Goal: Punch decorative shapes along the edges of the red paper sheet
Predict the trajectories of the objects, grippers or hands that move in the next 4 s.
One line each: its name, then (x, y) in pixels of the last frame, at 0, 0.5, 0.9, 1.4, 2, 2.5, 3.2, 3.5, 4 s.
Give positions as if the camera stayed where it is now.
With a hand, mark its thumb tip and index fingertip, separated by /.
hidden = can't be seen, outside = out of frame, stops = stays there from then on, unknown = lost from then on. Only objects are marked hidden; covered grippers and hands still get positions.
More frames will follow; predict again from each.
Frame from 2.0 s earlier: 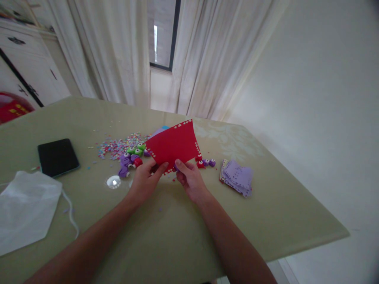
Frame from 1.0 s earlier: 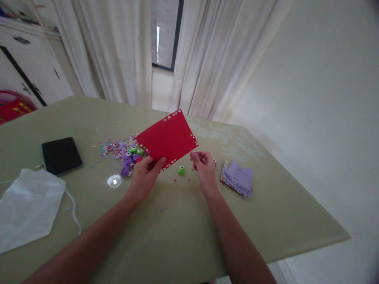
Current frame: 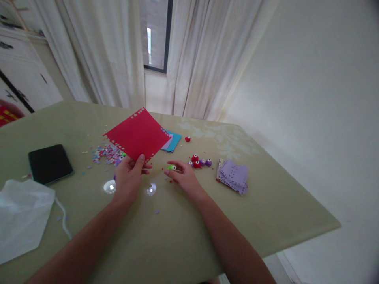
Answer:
red paper sheet: (139, 136) (160, 142) (164, 144) (167, 146) (167, 146) (167, 145) (167, 145) (167, 145) (157, 138)
green craft punch: (172, 168) (169, 167) (172, 164) (171, 168) (172, 168) (171, 169) (169, 168) (170, 170) (187, 156)
left hand: (147, 154)/(144, 156) (161, 160)/(157, 160) (164, 162)/(161, 161) (166, 164)/(163, 162) (166, 164)/(164, 163) (167, 163)/(164, 164) (166, 163)/(164, 164) (166, 163)/(164, 164) (158, 159)/(155, 161)
right hand: (163, 171)/(167, 165) (168, 165)/(167, 166) (171, 162)/(172, 164) (170, 163)/(171, 168) (170, 162)/(172, 169) (169, 162)/(172, 171) (169, 162)/(171, 170) (168, 162)/(171, 170) (188, 150)/(188, 154)

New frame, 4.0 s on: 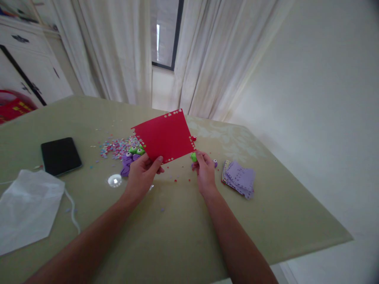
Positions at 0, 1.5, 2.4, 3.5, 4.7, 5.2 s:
red paper sheet: (165, 136) (170, 143) (142, 130) (156, 142) stops
left hand: (165, 158)/(162, 160) (166, 157)/(159, 151) (143, 147)/(146, 150) (170, 161)/(168, 163) stops
right hand: (195, 150)/(194, 155) (196, 158)/(194, 155) (150, 178)/(146, 174) (174, 163)/(177, 156) (178, 160)/(180, 159) (178, 161)/(180, 159)

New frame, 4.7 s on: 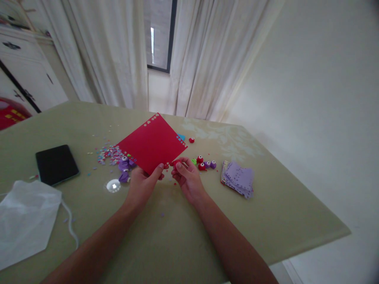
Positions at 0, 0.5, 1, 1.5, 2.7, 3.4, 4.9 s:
red paper sheet: (152, 144) (153, 145) (161, 146) (164, 147) (172, 151) (159, 152) (166, 149)
red craft punch: (175, 164) (175, 164) (175, 169) (175, 170) (193, 158) (179, 169) (177, 168)
left hand: (165, 163)/(164, 166) (167, 164)/(166, 169) (167, 166)/(166, 170) (169, 168)/(168, 174) (168, 165)/(165, 171) (164, 160)/(159, 158) (166, 165)/(165, 162)
right hand: (177, 163)/(179, 161) (176, 163)/(179, 161) (173, 165)/(173, 166) (173, 164)/(174, 169) (193, 154)/(189, 153) (176, 162)/(173, 168) (174, 163)/(174, 168)

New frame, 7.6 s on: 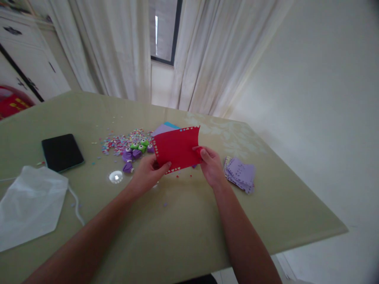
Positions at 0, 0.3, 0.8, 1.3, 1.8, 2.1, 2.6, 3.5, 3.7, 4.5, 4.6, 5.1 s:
red paper sheet: (177, 148) (173, 140) (161, 135) (166, 137) (161, 134) (167, 138) (167, 138) (173, 142) (173, 142) (170, 140) (176, 145) (159, 139)
red craft punch: (201, 153) (193, 154) (177, 164) (182, 159) (180, 158) (181, 160) (181, 160) (181, 161) (181, 161) (208, 147) (202, 150) (184, 157)
left hand: (175, 163)/(173, 161) (177, 160)/(172, 159) (160, 148)/(157, 149) (165, 150)/(161, 148) (161, 148)/(158, 148) (166, 150)/(162, 146) (166, 150)/(163, 147) (169, 153)/(167, 150) (169, 153)/(167, 150) (167, 151)/(165, 152) (170, 154)/(167, 155) (170, 154)/(167, 153)
right hand: (203, 148)/(197, 148) (192, 151)/(189, 147) (173, 159)/(171, 163) (182, 154)/(180, 156) (180, 155)/(177, 156) (180, 155)/(179, 158) (180, 155)/(179, 159) (179, 155)/(180, 162) (178, 156)/(180, 162) (213, 144)/(204, 144) (205, 146)/(199, 146) (184, 154)/(180, 152)

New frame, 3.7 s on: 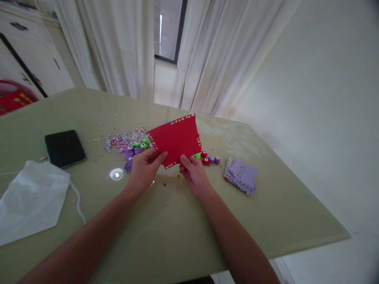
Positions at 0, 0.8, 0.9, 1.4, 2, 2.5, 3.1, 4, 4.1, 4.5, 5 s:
red paper sheet: (175, 141) (173, 139) (178, 145) (161, 138) (168, 140) (174, 143) (174, 143) (171, 139) stops
red craft punch: (182, 161) (211, 148) (204, 150) (185, 156) (186, 158) (185, 159) (183, 161) (193, 155) (199, 153) (202, 152) hidden
left hand: (171, 152)/(169, 149) (170, 150)/(167, 151) (172, 153)/(168, 154) (172, 153)/(169, 152) (172, 156)/(170, 156) (174, 155)/(172, 156) (174, 156)/(172, 158) (173, 154)/(170, 156) (173, 154)/(170, 155) (173, 154)/(170, 154) (170, 151)/(168, 156)
right hand: (180, 155)/(181, 162) (215, 144)/(207, 144) (208, 146)/(201, 146) (186, 154)/(182, 151) (186, 153)/(182, 157) (184, 154)/(184, 160) (182, 154)/(183, 162) (193, 149)/(191, 155) (203, 146)/(199, 149) (195, 149)/(198, 148) (189, 155)/(185, 155)

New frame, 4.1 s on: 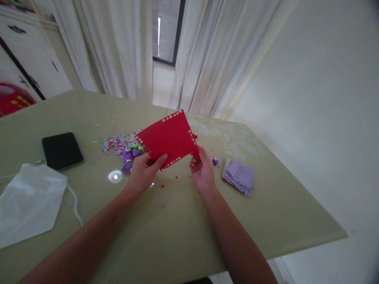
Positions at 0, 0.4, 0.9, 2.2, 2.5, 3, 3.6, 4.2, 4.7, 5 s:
red paper sheet: (168, 140) (167, 139) (168, 139) (138, 126) (147, 130) (159, 136) (166, 141) (165, 141) (161, 142) (162, 142)
red craft punch: (196, 154) (200, 153) hidden (189, 157) (189, 157) (189, 157) (189, 157) (189, 157) (189, 157) hidden
left hand: (170, 155)/(167, 156) (171, 155)/(167, 155) (167, 153)/(166, 158) (129, 139)/(134, 146) unknown
right hand: (200, 147)/(196, 150) (192, 150)/(196, 149) (186, 156)/(183, 156) (143, 172)/(136, 165) (150, 180)/(146, 173) (175, 161)/(172, 159) (177, 162)/(175, 165) (180, 158)/(178, 164) (184, 155)/(181, 161) (185, 154)/(182, 162)

